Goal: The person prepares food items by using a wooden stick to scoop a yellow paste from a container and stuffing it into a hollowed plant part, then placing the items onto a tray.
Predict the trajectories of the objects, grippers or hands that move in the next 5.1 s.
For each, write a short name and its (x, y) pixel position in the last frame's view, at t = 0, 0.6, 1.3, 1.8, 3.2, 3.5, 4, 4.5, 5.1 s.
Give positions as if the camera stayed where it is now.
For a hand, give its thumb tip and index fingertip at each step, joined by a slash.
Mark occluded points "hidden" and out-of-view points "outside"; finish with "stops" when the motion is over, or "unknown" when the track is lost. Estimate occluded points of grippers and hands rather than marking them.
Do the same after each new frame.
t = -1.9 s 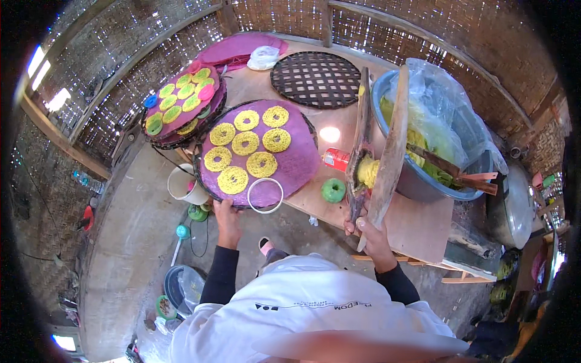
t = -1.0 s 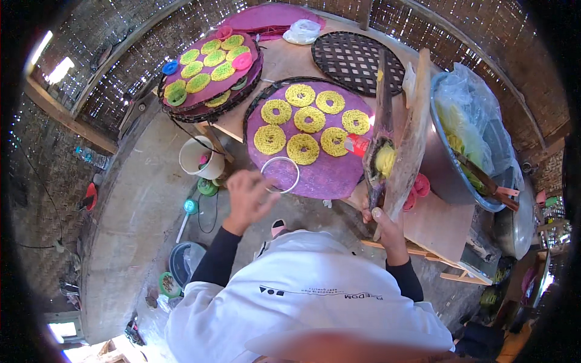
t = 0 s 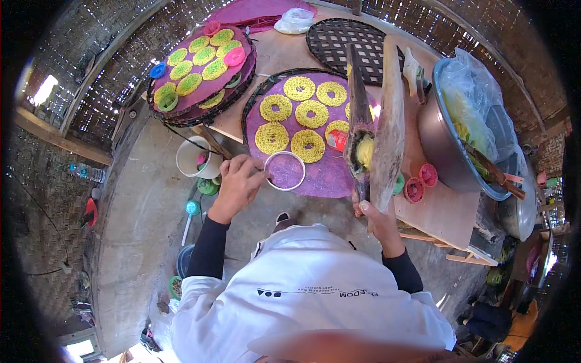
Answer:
white plastic ring mold: (284, 171) (284, 171) (284, 171) (284, 171) (281, 169) (282, 169) (337, 169) (343, 170) (351, 170)
dark wooden dough press barrel with red can: (358, 141) (260, 140) (268, 163) (275, 154) (211, 147) (219, 147) (233, 144) (323, 137) (320, 141)
pale wooden press plunger with long handle: (389, 129) (279, 113) (273, 141) (283, 138) (227, 118) (234, 119) (247, 118) (372, 159) (453, 143)
left hand: (259, 184)/(268, 176) (154, 80)/(200, 41) (196, 111)/(202, 125) (212, 110)/(215, 127) (236, 140)/(234, 132) (242, 145)/(239, 136) (256, 137)/(252, 127) (344, 165)/(359, 131) (326, 165)/(338, 141)
right hand: (361, 204)/(361, 182) (339, 171)/(327, 162) (318, 153)/(331, 180) (325, 148)/(338, 148) (291, 192)/(287, 147) (289, 190)/(288, 137) (336, 190)/(353, 144) (424, 58)/(417, 45) (516, 152)/(510, 160)

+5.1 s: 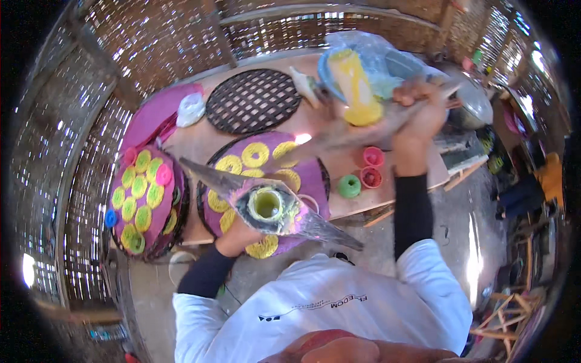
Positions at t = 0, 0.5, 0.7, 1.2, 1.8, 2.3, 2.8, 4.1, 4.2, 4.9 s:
dark wooden dough press barrel with red can: (267, 205) (213, 184) (295, 167) (321, 153) (332, 161) (264, 65) (248, 50) (297, 93) (289, 98) (248, 83)
pale wooden press plunger with long handle: (363, 127) (261, 96) (283, 83) (296, 72) (308, 80) (326, 66) (318, 109) (277, 70) (269, 72) (212, 87)
wooden scooping stick: (416, 107) (416, 107) (399, 113) (394, 40) (364, 36) (367, 48) (377, 62) (355, 94) (357, 101) (330, 104)
left hand: (284, 219)/(280, 195) (206, 173)/(192, 134) (282, 144)/(258, 119) (320, 107)/(320, 94) (324, 121)/(331, 107) (283, 43)/(276, 39) (254, 58)/(259, 48) (309, 96)/(293, 77) (293, 100)/(284, 76) (265, 82)/(240, 68)
right hand: (417, 87)/(417, 96) (368, 108)/(373, 98) (382, 116)/(385, 116) (422, 54)/(413, 45) (379, 43)/(367, 37) (384, 54)/(371, 45) (390, 59)/(378, 57) (376, 113)/(361, 90) (385, 123)/(368, 99) (367, 149)/(356, 121)

